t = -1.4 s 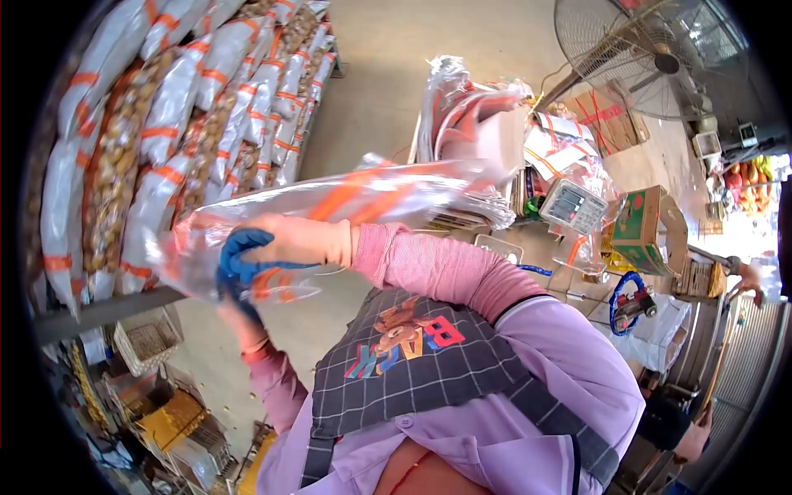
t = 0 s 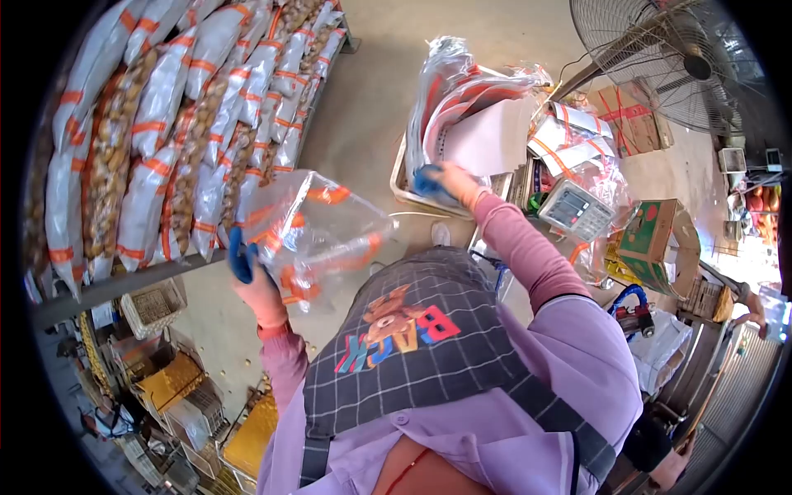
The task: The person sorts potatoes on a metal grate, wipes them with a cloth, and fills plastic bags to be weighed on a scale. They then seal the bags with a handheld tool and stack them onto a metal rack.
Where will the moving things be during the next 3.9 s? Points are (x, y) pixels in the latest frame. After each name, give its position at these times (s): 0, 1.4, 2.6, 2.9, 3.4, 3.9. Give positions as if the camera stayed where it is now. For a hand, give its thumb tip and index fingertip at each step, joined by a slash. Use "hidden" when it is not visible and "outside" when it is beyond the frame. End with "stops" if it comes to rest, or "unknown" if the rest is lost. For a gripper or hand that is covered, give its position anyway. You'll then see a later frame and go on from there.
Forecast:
clear plastic bag with orange stripes: (316, 235) (341, 192) (203, 296) (229, 309) (289, 241) (368, 179)
white and brown cardboard sheet: (485, 140) (410, 209) (294, 217) (335, 198) (316, 128) (379, 87)
left hand: (251, 249)/(243, 234) (357, 248)/(361, 236) (234, 325)/(228, 307) (238, 314)/(235, 293) (344, 396)/(363, 376) (366, 296)/(369, 280)
right hand: (421, 181)/(423, 175) (458, 225)/(450, 220) (236, 278)/(244, 284) (269, 252)/(261, 249) (244, 196)/(247, 187) (317, 127)/(319, 124)

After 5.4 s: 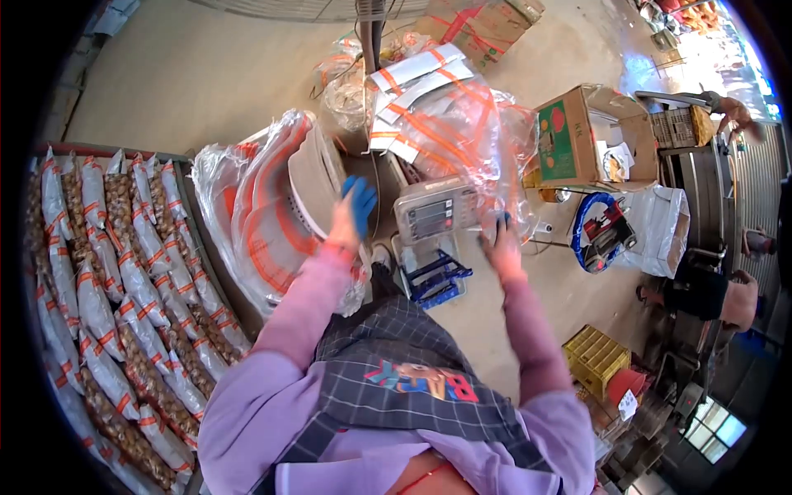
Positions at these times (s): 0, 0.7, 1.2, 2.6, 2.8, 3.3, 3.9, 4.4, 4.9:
clear plastic bag with orange stripes: (460, 136) (427, 138) stops
clear plastic bag with orange stripes: (275, 223) (275, 223) (270, 275) (191, 397) (197, 431) (240, 473) (270, 463) (226, 450) outside
left hand: (352, 187)/(354, 178) (278, 315)/(253, 319) (311, 316)/(288, 300) (219, 447)/(209, 432) (224, 478)/(218, 468) outside/(249, 490) (273, 482)/(269, 477) (243, 468)/(230, 473) outside
right hand: (488, 236)/(505, 219) (364, 205)/(358, 188) (289, 274)/(288, 266) (195, 451)/(192, 445) (211, 471)/(200, 463) outside (233, 444)/(235, 445) (259, 288)/(257, 270) (317, 235)/(314, 224)

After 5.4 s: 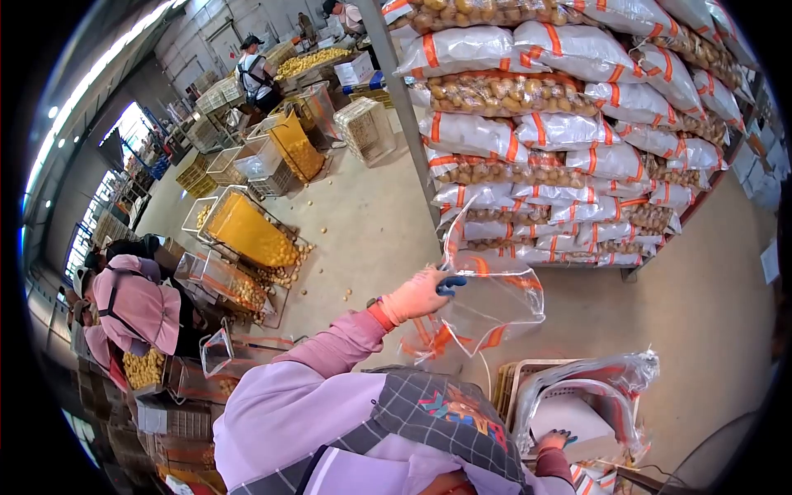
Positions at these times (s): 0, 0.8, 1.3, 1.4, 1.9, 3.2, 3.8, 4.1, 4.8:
clear plastic bag with orange stripes: (485, 297) (501, 311) (535, 320) (523, 308) (504, 280) (557, 410) outside outside outside
white and brown cardboard sheet: (572, 424) (586, 350) (555, 352) (547, 343) (497, 352) (595, 376) (603, 462) outside outside
clear plastic bag with orange stripes: hidden hidden hidden hidden hidden (475, 290) (530, 449) (531, 490) outside
left hand: (448, 294)/(460, 287) (518, 337)/(527, 339) (496, 369)/(506, 358) (497, 375)/(505, 359) (459, 302)/(470, 279) (476, 374)/(479, 378) (591, 450)/(583, 453) outside outside
right hand: (543, 438)/(554, 431) (564, 438)/(578, 437) (526, 357)/(539, 369) (524, 353)/(539, 364) (500, 336)/(513, 334) (591, 369)/(590, 367) (605, 487)/(610, 477) unknown

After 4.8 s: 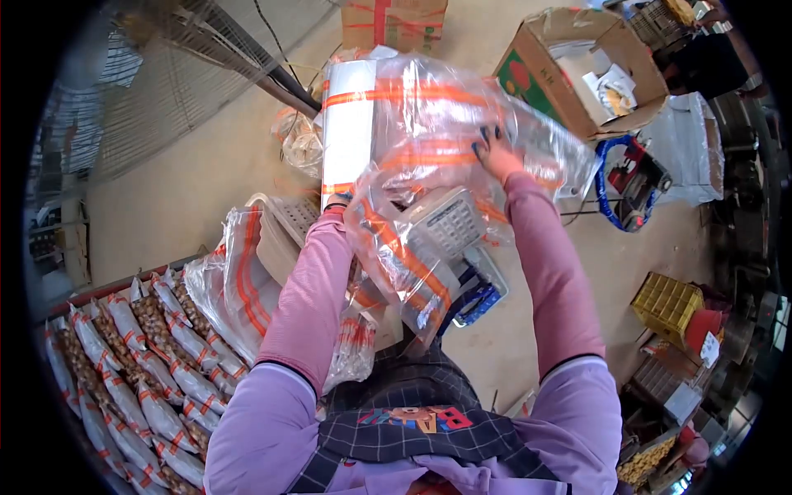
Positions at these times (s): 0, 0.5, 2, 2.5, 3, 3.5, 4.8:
clear plastic bag with orange stripes: (445, 124) (416, 128) stops
clear plastic bag with orange stripes: (402, 260) (363, 297) outside outside outside (298, 480) (281, 470)
left hand: (363, 183)/(363, 181) (303, 280)/(300, 252) outside outside outside (322, 494)/(325, 491) outside
right hand: (474, 149)/(483, 132) (473, 201)/(467, 193) outside outside (288, 479)/(290, 476) (301, 476)/(306, 476) (320, 322)/(311, 313)

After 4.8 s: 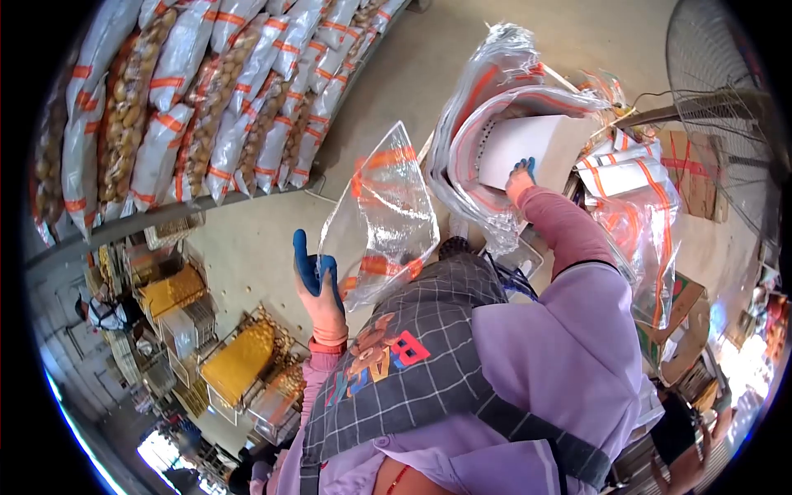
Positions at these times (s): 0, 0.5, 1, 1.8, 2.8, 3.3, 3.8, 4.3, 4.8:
clear plastic bag with orange stripes: (381, 217) (413, 217) (340, 270) (257, 285) (219, 326) (236, 344) (239, 356) (249, 319) (251, 323)
white and brown cardboard sheet: (532, 151) (542, 200) (400, 293) (307, 343) (285, 297) (289, 319) (270, 301) (262, 261) (270, 259)
left hand: (325, 264)/(303, 237) (404, 241)/(407, 234) (374, 312)/(369, 262) (261, 249)/(251, 231) (246, 316)/(236, 303) (253, 326)/(245, 311) (254, 344)/(245, 332) (256, 355)/(248, 341) (264, 398)/(260, 386)
right hand: (515, 189)/(514, 174) (618, 267)/(617, 244) (424, 314)/(435, 281) (336, 332)/(348, 301) (269, 264)/(272, 264) (278, 290)/(280, 284) (268, 278)/(270, 268) (266, 241)/(278, 237) (271, 231)/(272, 226)

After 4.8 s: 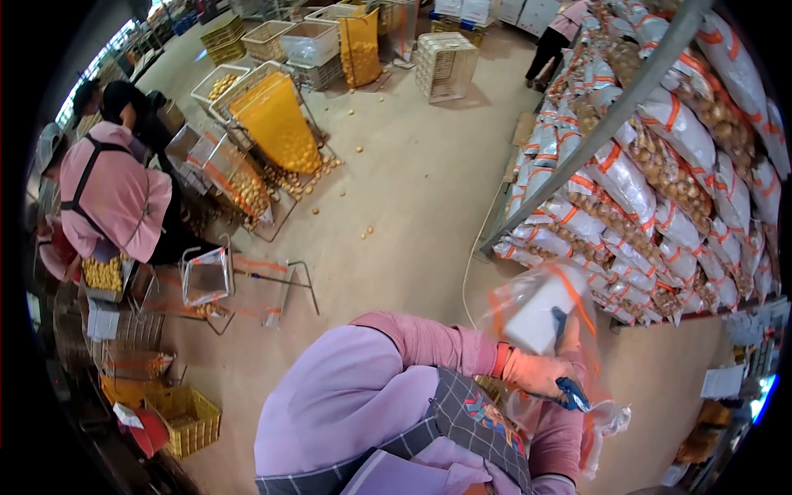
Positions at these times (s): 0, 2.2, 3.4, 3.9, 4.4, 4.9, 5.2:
clear plastic bag with orange stripes: (551, 334) outside outside hidden hidden hidden hidden
white and brown cardboard sheet: (544, 309) outside hidden hidden hidden hidden hidden
left hand: (560, 407)/(576, 404) outside (337, 491)/(345, 493) (156, 447)/(159, 446) (135, 380)/(137, 379) (159, 376)/(160, 374) (148, 366)/(150, 364)
right hand: (564, 312)/(561, 306) (418, 434)/(414, 429) (215, 386)/(219, 382) (166, 348)/(168, 351) (134, 353)/(137, 354) (167, 354)/(168, 353) (157, 360)/(154, 358)

